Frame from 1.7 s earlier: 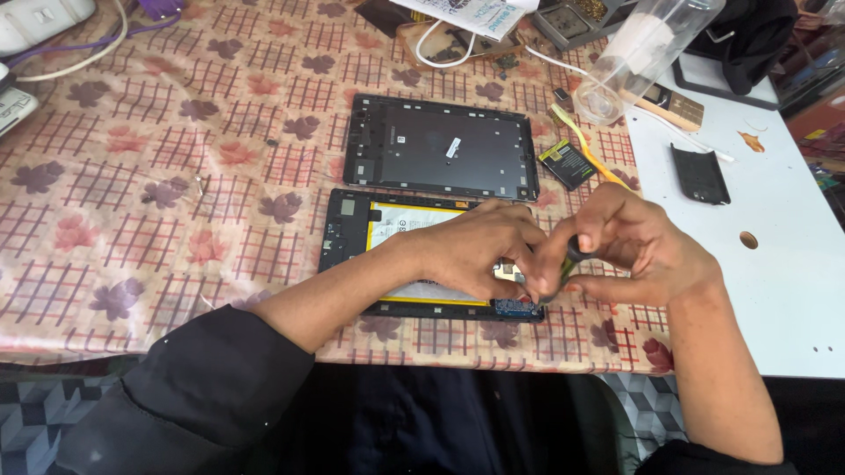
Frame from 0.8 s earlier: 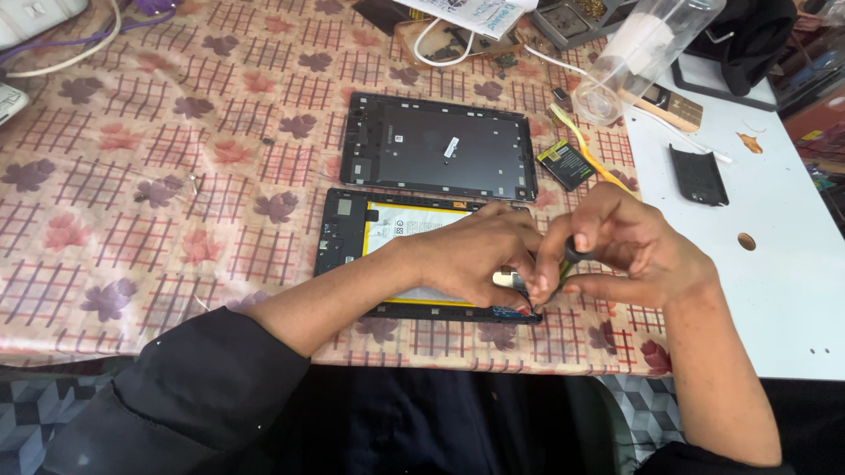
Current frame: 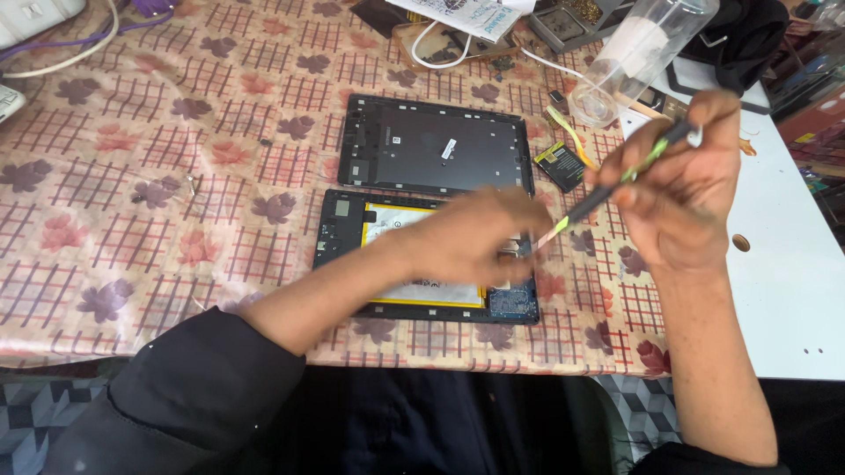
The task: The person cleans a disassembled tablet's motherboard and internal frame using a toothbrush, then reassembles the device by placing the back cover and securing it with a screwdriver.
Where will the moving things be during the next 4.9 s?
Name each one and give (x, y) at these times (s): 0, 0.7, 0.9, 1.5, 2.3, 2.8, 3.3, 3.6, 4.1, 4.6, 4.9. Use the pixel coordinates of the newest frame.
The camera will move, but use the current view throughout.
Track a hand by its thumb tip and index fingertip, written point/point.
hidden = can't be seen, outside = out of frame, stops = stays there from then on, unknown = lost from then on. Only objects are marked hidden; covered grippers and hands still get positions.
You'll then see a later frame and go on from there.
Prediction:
black and green precision screwdriver: (613, 187) (553, 164) (546, 167) (540, 165) (540, 166) (536, 174) (554, 170) (540, 174) (536, 165) stops
left hand: (525, 265)/(534, 246) (441, 152)/(436, 149) (442, 154)/(440, 150) (439, 150)/(439, 148) (436, 148)/(431, 143) (417, 145)/(431, 143) (430, 151)/(437, 149) (464, 177)/(472, 174) (479, 207)/(487, 203) (482, 214)/(489, 212) (485, 215)/(488, 212)
right hand: (624, 189)/(683, 124) (546, 169)/(593, 125) (540, 172)/(585, 125) (527, 181)/(571, 127) (530, 182)/(574, 138) (532, 188)/(570, 144) (526, 184)/(582, 139) (530, 189)/(572, 133) (527, 190)/(573, 124) (528, 188)/(574, 114) (534, 183)/(582, 120)

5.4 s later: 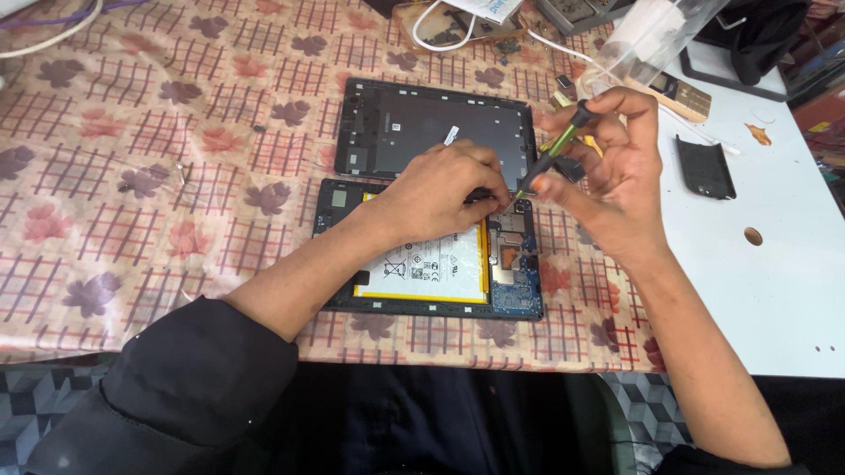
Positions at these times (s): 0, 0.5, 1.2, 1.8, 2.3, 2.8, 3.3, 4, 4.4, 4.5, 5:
black and green precision screwdriver: (549, 156) (559, 151) (608, 128) (555, 156) (560, 154) (558, 157) (552, 153) (550, 151) (552, 150) (552, 149) (572, 140)
left hand: (493, 210)/(498, 208) (493, 213)/(497, 208) (500, 209)/(512, 193) (487, 200)/(485, 197) (491, 199)/(485, 200) (490, 199)/(485, 199) (486, 201)/(485, 198) (488, 199)/(485, 199) (487, 201)/(485, 199) (486, 201)/(486, 199) (501, 219)/(500, 210)
right hand: (541, 176)/(596, 114) (551, 167)/(607, 112) (590, 144)/(673, 82) (541, 172)/(602, 117) (546, 170)/(606, 116) (539, 170)/(599, 122) (548, 169)/(599, 107) (542, 171)/(592, 100) (538, 174)/(593, 99) (540, 171)/(593, 101) (558, 157)/(621, 92)

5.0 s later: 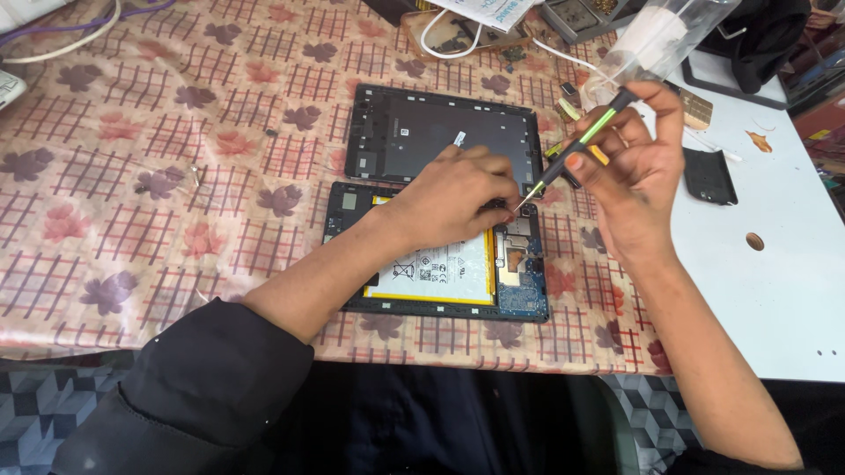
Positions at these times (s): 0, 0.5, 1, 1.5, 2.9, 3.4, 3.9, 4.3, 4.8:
black and green precision screwdriver: (577, 145) (594, 132) (557, 149) (558, 150) (548, 153) (543, 152) stops
left hand: (506, 222)/(505, 213) (487, 164)/(483, 157) (469, 140)/(473, 131) (465, 142)/(470, 131) (447, 169)/(454, 155) (448, 169)/(454, 156) (446, 168)/(452, 157) (446, 169)/(452, 157) (452, 174)/(458, 161)
right hand: (563, 161)/(625, 98) (579, 145)/(651, 91) (549, 160)/(607, 110) (549, 161)/(608, 112) (543, 166)/(595, 117) (530, 173)/(585, 114) (533, 171)/(587, 112) (531, 173)/(585, 115) (526, 176)/(581, 111)

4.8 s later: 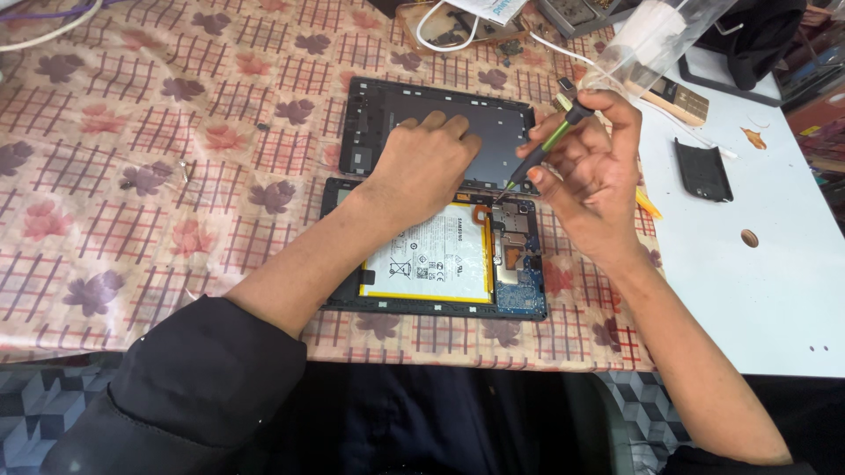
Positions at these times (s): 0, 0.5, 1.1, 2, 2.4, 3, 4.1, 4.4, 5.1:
black and green precision screwdriver: (541, 150) (543, 148) (546, 150) (582, 134) (600, 128) (555, 143) stops
left hand: (451, 170)/(457, 157) (452, 172)/(458, 157) (474, 176)/(475, 169) (484, 201)/(484, 198) (501, 201)/(500, 196) (484, 193)/(486, 184) (480, 191)/(478, 193) (485, 194)/(486, 194) (487, 199)/(486, 199)
right hand: (526, 173)/(583, 107) (526, 174)/(585, 108) (526, 178)/(591, 105) (566, 152)/(638, 92) (582, 145)/(661, 86) (544, 161)/(611, 101) (533, 164)/(593, 104) (539, 166)/(600, 105) (541, 163)/(600, 110)

